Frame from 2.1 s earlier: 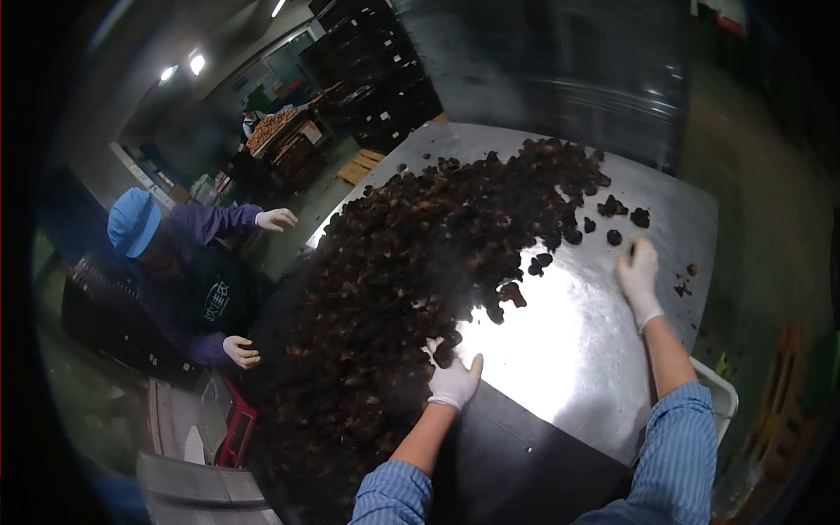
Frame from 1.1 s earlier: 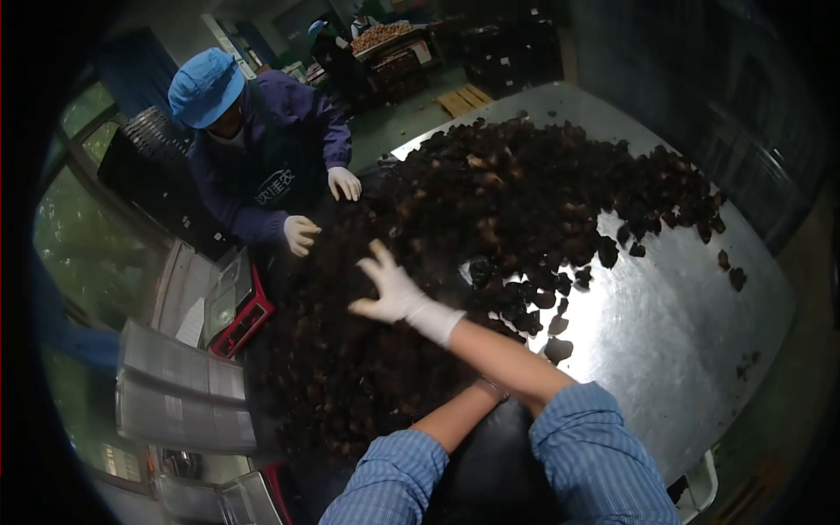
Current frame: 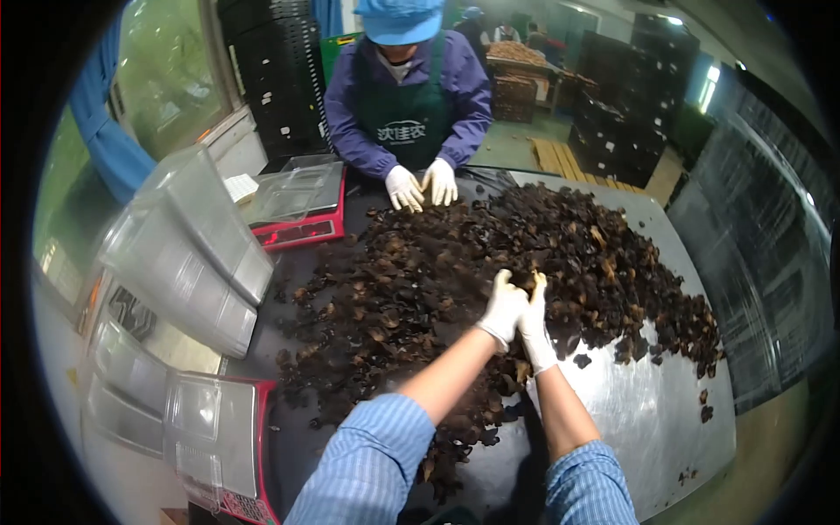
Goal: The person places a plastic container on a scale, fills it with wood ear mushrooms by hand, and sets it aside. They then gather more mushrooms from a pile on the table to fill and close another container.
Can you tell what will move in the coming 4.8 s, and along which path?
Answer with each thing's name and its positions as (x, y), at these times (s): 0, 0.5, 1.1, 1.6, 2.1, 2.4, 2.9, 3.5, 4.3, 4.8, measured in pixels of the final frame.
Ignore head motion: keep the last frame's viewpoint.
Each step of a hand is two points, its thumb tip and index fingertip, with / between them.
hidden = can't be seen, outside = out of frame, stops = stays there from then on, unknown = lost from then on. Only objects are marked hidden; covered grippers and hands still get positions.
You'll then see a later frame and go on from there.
clear plastic clamshell container: (210, 446) (210, 446) (191, 455) (199, 443) stops
handful of dark wood ear mushrooms: hidden hidden hidden hidden (386, 502) (406, 499) (364, 501) (386, 509) (382, 516) (385, 518)
left hand: (520, 291)/(510, 273) (394, 286)/(392, 278) (182, 473)/(166, 439) (201, 457)/(193, 439) (334, 495)/(332, 468) (353, 523)/(366, 507) (320, 490)/(317, 471) (337, 462)/(338, 452) outside/(371, 514) (372, 505)/(385, 502)
right hand: (514, 292)/(532, 272) (447, 285)/(445, 254) (382, 510)/(374, 487) (395, 440)/(399, 421) (452, 501)/(476, 475) (451, 521)/(474, 500) (414, 491)/(422, 490) outside outside outside/(397, 511)

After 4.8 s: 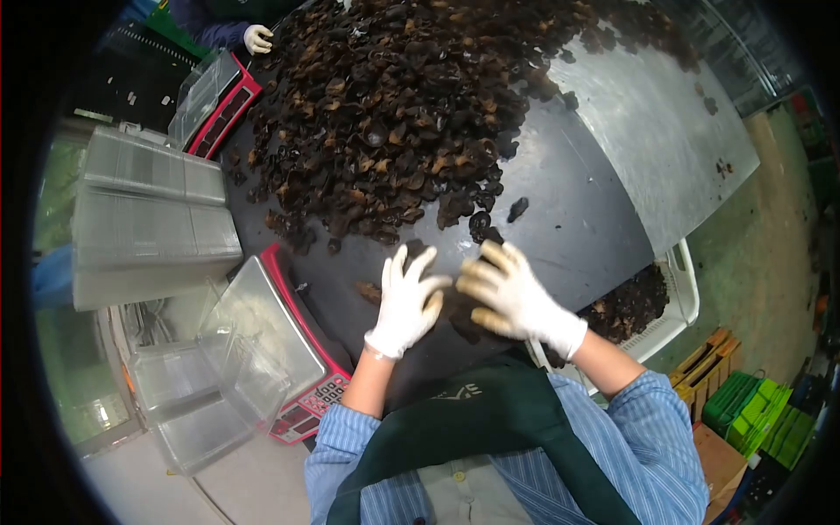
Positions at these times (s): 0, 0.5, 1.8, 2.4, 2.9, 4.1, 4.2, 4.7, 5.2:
handful of dark wood ear mushrooms: (457, 302) (454, 299) (294, 373) (247, 381) stops
left hand: (436, 297)/(446, 283) (409, 284)/(388, 251) (274, 364)/(263, 347) (222, 394)/(214, 385) (404, 345)/(390, 315) (387, 232)/(384, 212) (402, 256)/(397, 241) (398, 342)/(364, 307) (322, 375)/(296, 355)
right hand: (477, 314)/(463, 282) (475, 264)/(472, 228) (300, 378)/(267, 351) (291, 319)/(256, 297) (461, 267)/(447, 259) (637, 266)/(632, 250) (663, 278)/(657, 260) (478, 314)/(462, 305) (436, 299)/(413, 285)

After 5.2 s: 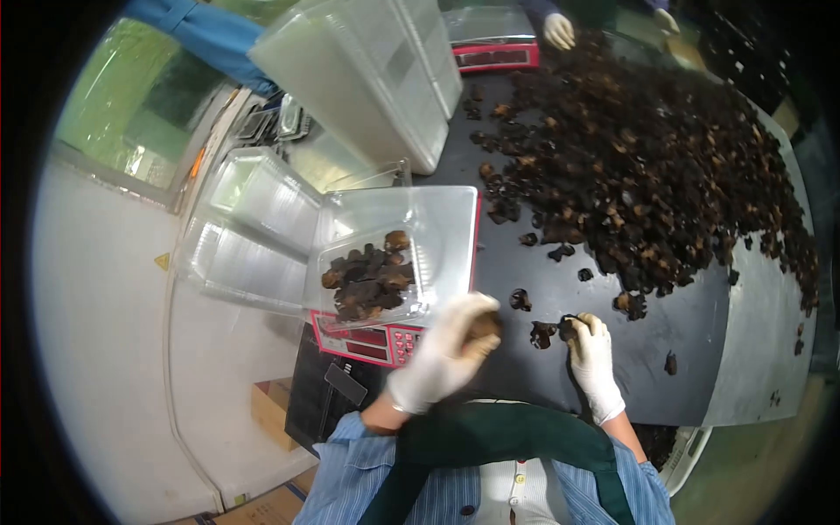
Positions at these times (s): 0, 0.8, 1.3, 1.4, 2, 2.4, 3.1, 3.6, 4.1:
clear plastic clamshell container: (369, 265) (391, 264) (399, 264) stops
handful of dark wood ear mushrooms: (367, 278) (367, 278) (393, 277) (400, 281) stops
left hand: (488, 337)/(494, 306) (347, 279)/(340, 250) (336, 288)/(332, 254) (313, 292)/(310, 263) (414, 305)/(391, 251) (405, 301)/(390, 257) (376, 288)/(374, 258) (356, 289)/(349, 255) (303, 289)/(291, 257)
right hand: (573, 342)/(572, 320) (500, 280)/(488, 263) (405, 301)/(378, 290) (428, 278)/(406, 263) (418, 308)/(402, 263) (525, 279)/(533, 254) (628, 306)/(631, 286) (389, 311)/(365, 260) (445, 269)/(432, 238)

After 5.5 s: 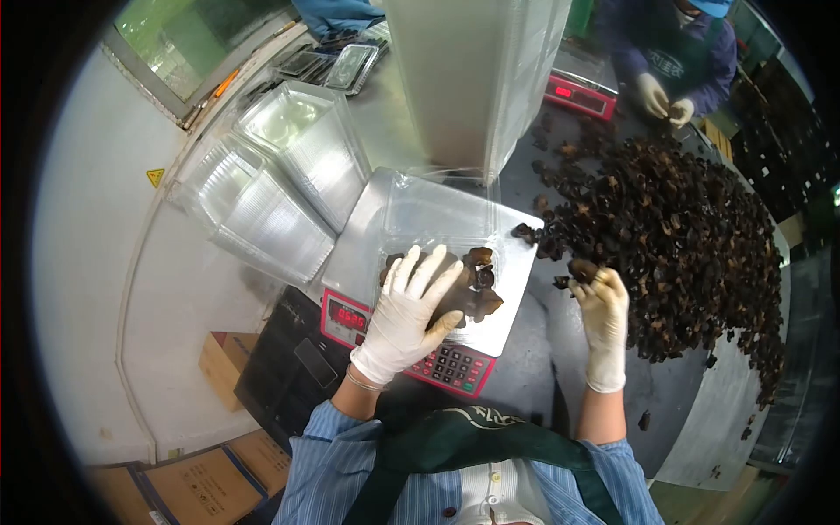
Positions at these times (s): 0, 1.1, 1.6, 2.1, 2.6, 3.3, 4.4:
clear plastic clamshell container: (440, 269) (440, 269) (440, 269) (436, 283) (445, 291) (464, 348) (171, 195)
handful of dark wood ear mushrooms: (449, 286) (449, 286) (449, 286) (436, 302) (443, 291) (464, 347) hidden
left hand: (452, 310)/(455, 265) (437, 304)/(456, 282) (359, 295)/(350, 261) (376, 327)/(378, 312) (387, 337)/(386, 322) (408, 338)/(415, 305) (204, 166)/(199, 163)
right hand: (593, 284)/(597, 277) (474, 356)/(462, 345) (538, 256)/(535, 239) (498, 237)/(510, 201) (504, 330)/(511, 301) (527, 315)/(536, 323) (532, 344)/(528, 331)

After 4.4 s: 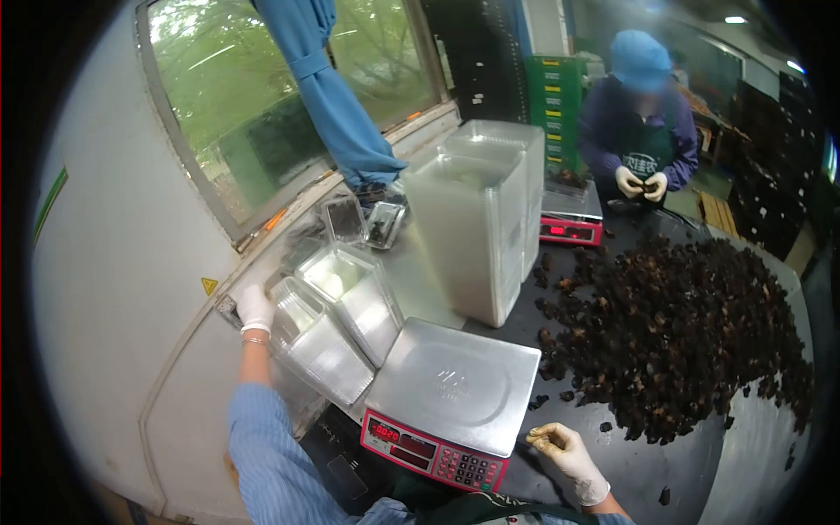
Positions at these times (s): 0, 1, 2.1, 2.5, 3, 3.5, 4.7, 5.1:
clear plastic clamshell container: hidden (430, 397) (472, 408) stops
handful of dark wood ear mushrooms: hidden hidden (607, 437) (607, 437) (616, 444) (611, 469) (585, 479) (585, 479)
left hand: (268, 295)/(263, 292) (383, 411)/(376, 380) (562, 449)/(567, 416) (574, 433)/(578, 413) (579, 457)/(591, 440) (592, 428)/(601, 411) (577, 439)/(586, 431) (569, 420)/(579, 414)
right hand: (535, 443)/(532, 434) (552, 380)/(552, 372) (625, 447)/(630, 439) outside (634, 449)/(654, 427) (641, 497)/(654, 478) (646, 456)/(646, 446) (704, 490)/(691, 500)

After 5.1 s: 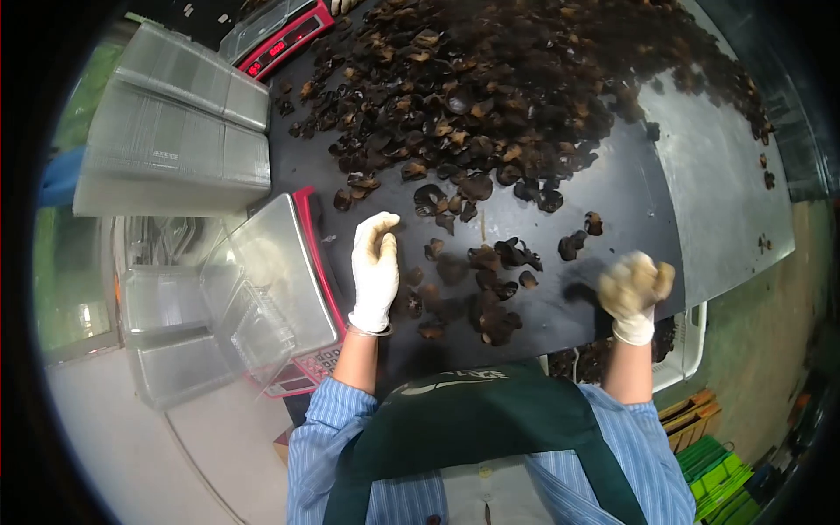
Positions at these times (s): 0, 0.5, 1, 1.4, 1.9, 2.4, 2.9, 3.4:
handful of dark wood ear mushrooms: (472, 289) (472, 289) (472, 289) (472, 289) (447, 325) (439, 325) (447, 323) (447, 323)
left hand: (390, 238)/(396, 223) (380, 269)/(382, 255) (405, 306)/(409, 292) (478, 221)/(477, 180) (416, 311)/(419, 304) (393, 213)/(393, 206) (378, 232)/(358, 202) (360, 232)/(354, 217)
right hand: (664, 263)/(648, 288) (420, 281)/(406, 277) (706, 330)/(678, 336) (558, 261)/(570, 237) (468, 355)/(454, 329) (419, 324)/(411, 303) (464, 282)/(456, 254) (543, 249)/(536, 232)

